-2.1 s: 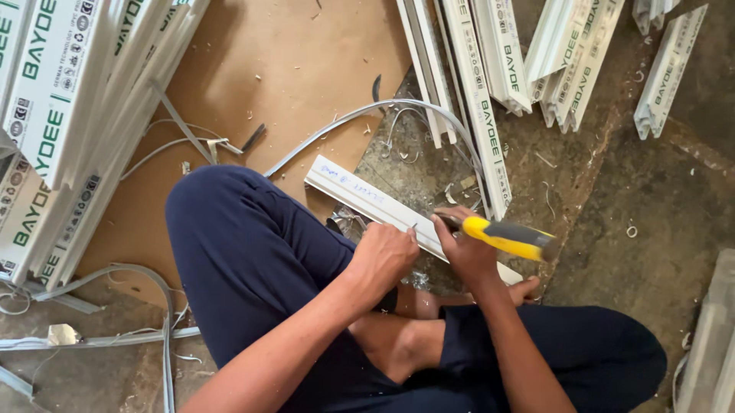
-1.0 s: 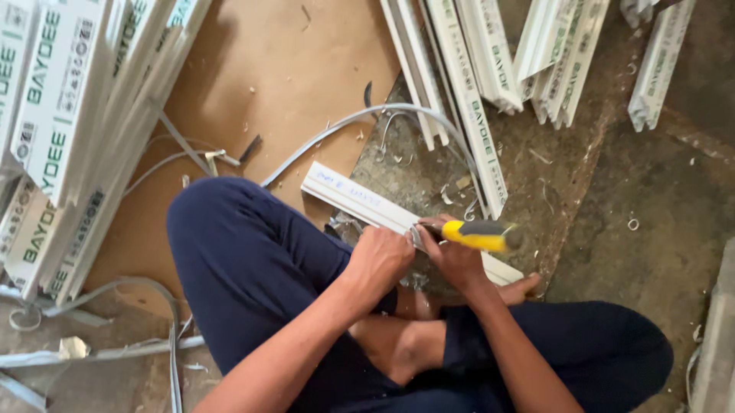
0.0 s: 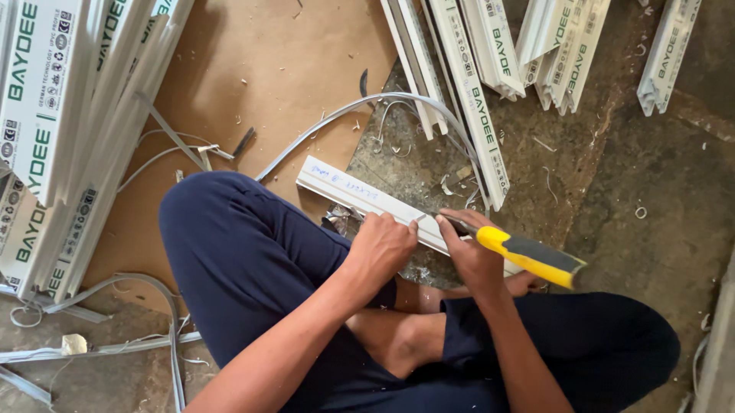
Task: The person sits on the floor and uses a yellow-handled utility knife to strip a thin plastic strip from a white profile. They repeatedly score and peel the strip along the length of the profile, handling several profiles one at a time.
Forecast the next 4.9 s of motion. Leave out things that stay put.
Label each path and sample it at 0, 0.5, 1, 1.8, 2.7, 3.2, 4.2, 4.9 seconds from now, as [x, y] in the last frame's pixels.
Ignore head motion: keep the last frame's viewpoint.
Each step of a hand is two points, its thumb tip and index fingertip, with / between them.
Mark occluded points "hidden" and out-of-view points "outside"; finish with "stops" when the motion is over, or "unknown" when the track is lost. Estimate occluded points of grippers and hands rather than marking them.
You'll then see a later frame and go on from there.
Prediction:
yellow-handled knife: [514, 249] [494, 236] [481, 221] [473, 239] [487, 277] [491, 280] [523, 247] [520, 241]
left hand: [406, 235]/[407, 223] [404, 237]/[400, 237] [404, 237]/[399, 238] [403, 239]/[398, 240] [406, 237]/[405, 228] [402, 240]/[407, 222] [408, 235]/[402, 234] [405, 235]/[401, 231]
right hand: [438, 221]/[443, 215] [434, 216]/[439, 210] [429, 213]/[432, 206] [430, 219]/[431, 209] [435, 240]/[441, 225] [441, 248]/[455, 227] [444, 226]/[448, 218] [438, 217]/[443, 211]

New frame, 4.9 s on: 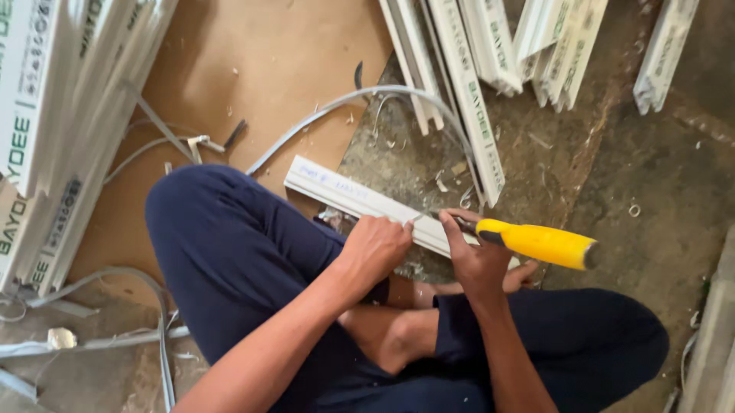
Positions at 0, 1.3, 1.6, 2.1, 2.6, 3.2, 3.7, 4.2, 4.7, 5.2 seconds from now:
yellow-handled knife: [523, 239] [469, 224] [461, 228] [486, 221] [492, 216] [512, 236] [504, 237] [480, 223] [483, 228] [477, 239]
left hand: [405, 233]/[402, 228] [398, 244]/[393, 246] [398, 242]/[393, 244] [399, 239]/[394, 237] [397, 240]/[391, 240] [398, 243]/[391, 246] [399, 240]/[394, 242] [399, 239]/[393, 241] [397, 239]/[391, 241] [396, 243]/[390, 246]
right hand: [440, 214]/[445, 208] [430, 218]/[434, 212] [426, 222]/[428, 216] [423, 219]/[425, 215] [424, 218]/[426, 214] [433, 219]/[435, 212] [430, 217]/[433, 211] [419, 221]/[423, 216] stops

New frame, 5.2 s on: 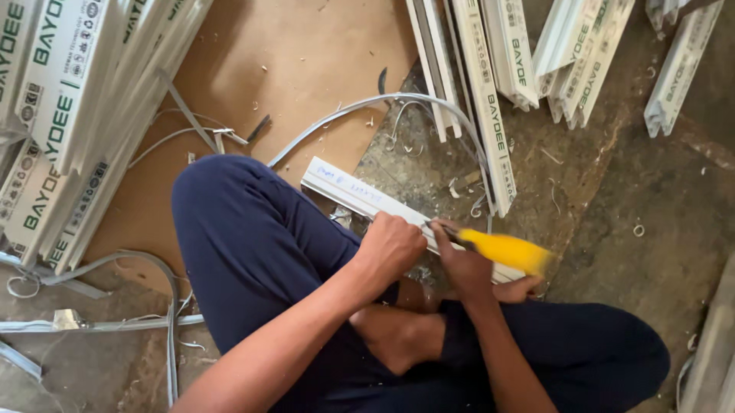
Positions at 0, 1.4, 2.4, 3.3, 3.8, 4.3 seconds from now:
yellow-handled knife: [494, 248] [508, 228] [495, 227] [435, 202] [445, 206] [454, 210]
white profile with blue handwriting: [411, 224] [411, 224] [408, 223] [411, 201] hidden hidden
left hand: [412, 247]/[405, 250] [411, 243]/[405, 246] [410, 244]/[406, 246] [396, 214]/[395, 213] unknown
right hand: [439, 229]/[440, 224] [438, 220]/[440, 219] [436, 217]/[440, 213] [409, 192]/[416, 199] unknown

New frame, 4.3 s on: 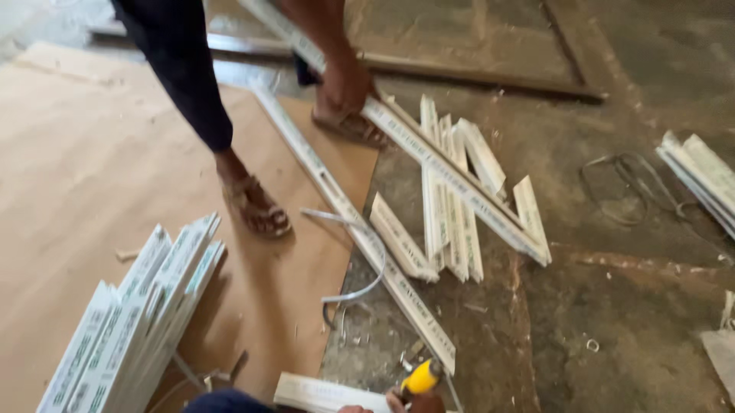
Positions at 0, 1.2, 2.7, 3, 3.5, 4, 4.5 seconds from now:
yellow-handled knife: [421, 379] [452, 381] [469, 381] [434, 361] [480, 393] [442, 380] [458, 381]
right hand: [391, 391]/[396, 388] [401, 384]/[402, 379] [404, 379]/[404, 373] [396, 387]/[398, 385] [404, 387]/[403, 379] [399, 391]/[401, 387] [405, 381]/[405, 377]

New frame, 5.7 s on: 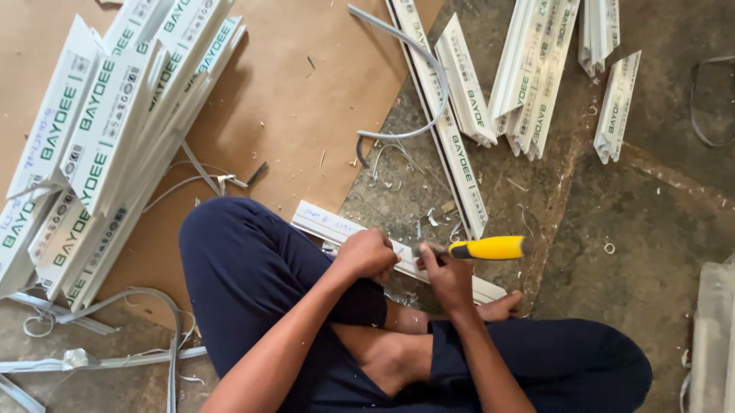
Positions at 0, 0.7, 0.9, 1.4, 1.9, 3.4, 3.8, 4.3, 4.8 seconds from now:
yellow-handled knife: [482, 248] [475, 252] [474, 245] [467, 249] [504, 263] [472, 261] [475, 269] [513, 289] [459, 248]
left hand: [394, 259]/[387, 271] [394, 257]/[389, 266] [407, 258]/[401, 268] [414, 262]/[407, 273] [397, 251]/[388, 254] [390, 267]/[381, 277] [391, 254]/[381, 265] [376, 267]/[375, 267] [381, 259]/[378, 272]
right hand: [424, 249]/[423, 248] [418, 250]/[418, 251] [419, 250]/[419, 253] [419, 252]/[421, 254] [436, 254]/[433, 252] [417, 255]/[417, 252] [420, 257]/[420, 253] [437, 254]/[433, 249] [410, 256]/[411, 253]

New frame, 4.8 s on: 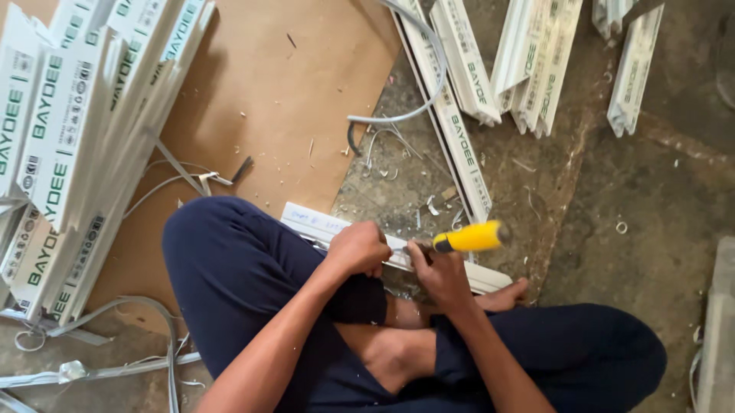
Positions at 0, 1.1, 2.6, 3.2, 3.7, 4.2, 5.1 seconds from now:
yellow-handled knife: [464, 239] [457, 237] [440, 177] [476, 181] [503, 305] [511, 274] [457, 237]
right hand: [412, 248]/[414, 244] [413, 248]/[418, 249] [409, 225]/[415, 245] [444, 240]/[434, 248] [435, 256]/[433, 244] [423, 250]/[422, 243] [406, 249]/[407, 247]

